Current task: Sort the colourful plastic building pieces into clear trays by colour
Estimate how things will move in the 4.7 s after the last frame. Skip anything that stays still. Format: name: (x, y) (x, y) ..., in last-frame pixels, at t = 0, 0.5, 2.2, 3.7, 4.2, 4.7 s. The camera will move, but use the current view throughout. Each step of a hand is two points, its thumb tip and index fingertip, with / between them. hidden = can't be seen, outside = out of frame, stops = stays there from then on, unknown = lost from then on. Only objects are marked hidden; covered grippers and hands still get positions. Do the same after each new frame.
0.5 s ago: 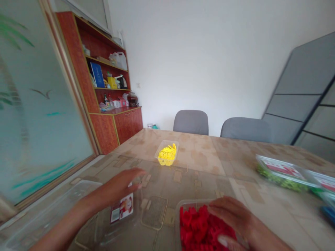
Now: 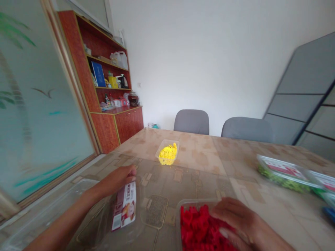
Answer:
clear tray of red pieces: (206, 229) (219, 234) (220, 242) (219, 242) (220, 241) outside
clear lid with red and white label: (124, 207) hidden (211, 230) (210, 229) (211, 229) (216, 233)
right hand: (217, 231)/(204, 223) (227, 212)/(214, 203) (224, 197)/(222, 204) unknown

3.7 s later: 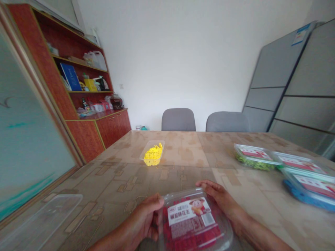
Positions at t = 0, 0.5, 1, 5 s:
clear tray of red pieces: (194, 227) (193, 227) (196, 230) (267, 179)
clear lid with red and white label: (192, 218) (192, 219) (195, 220) (267, 173)
left hand: (164, 197)/(165, 209) (165, 198)/(167, 201) (188, 246)/(193, 205) unknown

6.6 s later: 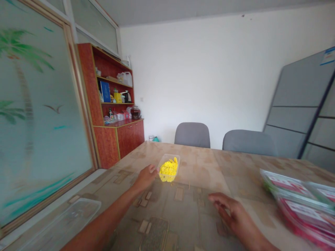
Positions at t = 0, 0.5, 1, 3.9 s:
clear tray of yellow pieces: (169, 169) (171, 172) outside outside
plain clear lid: (65, 223) (65, 223) (65, 223) outside
left hand: (159, 169)/(158, 168) (165, 168)/(164, 172) (187, 216)/(196, 227) (189, 246)/(189, 226)
right hand: (216, 204)/(208, 200) (216, 195)/(211, 193) outside/(204, 226) unknown

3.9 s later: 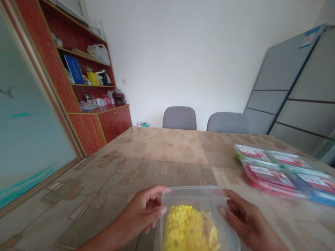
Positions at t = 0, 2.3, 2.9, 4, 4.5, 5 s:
clear tray of yellow pieces: (193, 230) (193, 235) (198, 234) (197, 223) (260, 230) (301, 218)
plain clear lid: (196, 220) (194, 228) (200, 227) (199, 219) (262, 226) (304, 214)
left hand: (169, 206)/(170, 192) (171, 191)/(166, 205) outside/(196, 218) unknown

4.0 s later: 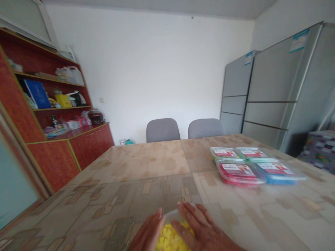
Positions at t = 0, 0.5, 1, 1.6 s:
clear tray of yellow pieces: (175, 237) (230, 225) (262, 204) (276, 206)
plain clear lid: (176, 231) (230, 220) (263, 199) (277, 201)
right hand: (185, 240)/(171, 223) (252, 247)/(224, 202) (271, 220)/(256, 194) (219, 193)/(212, 183)

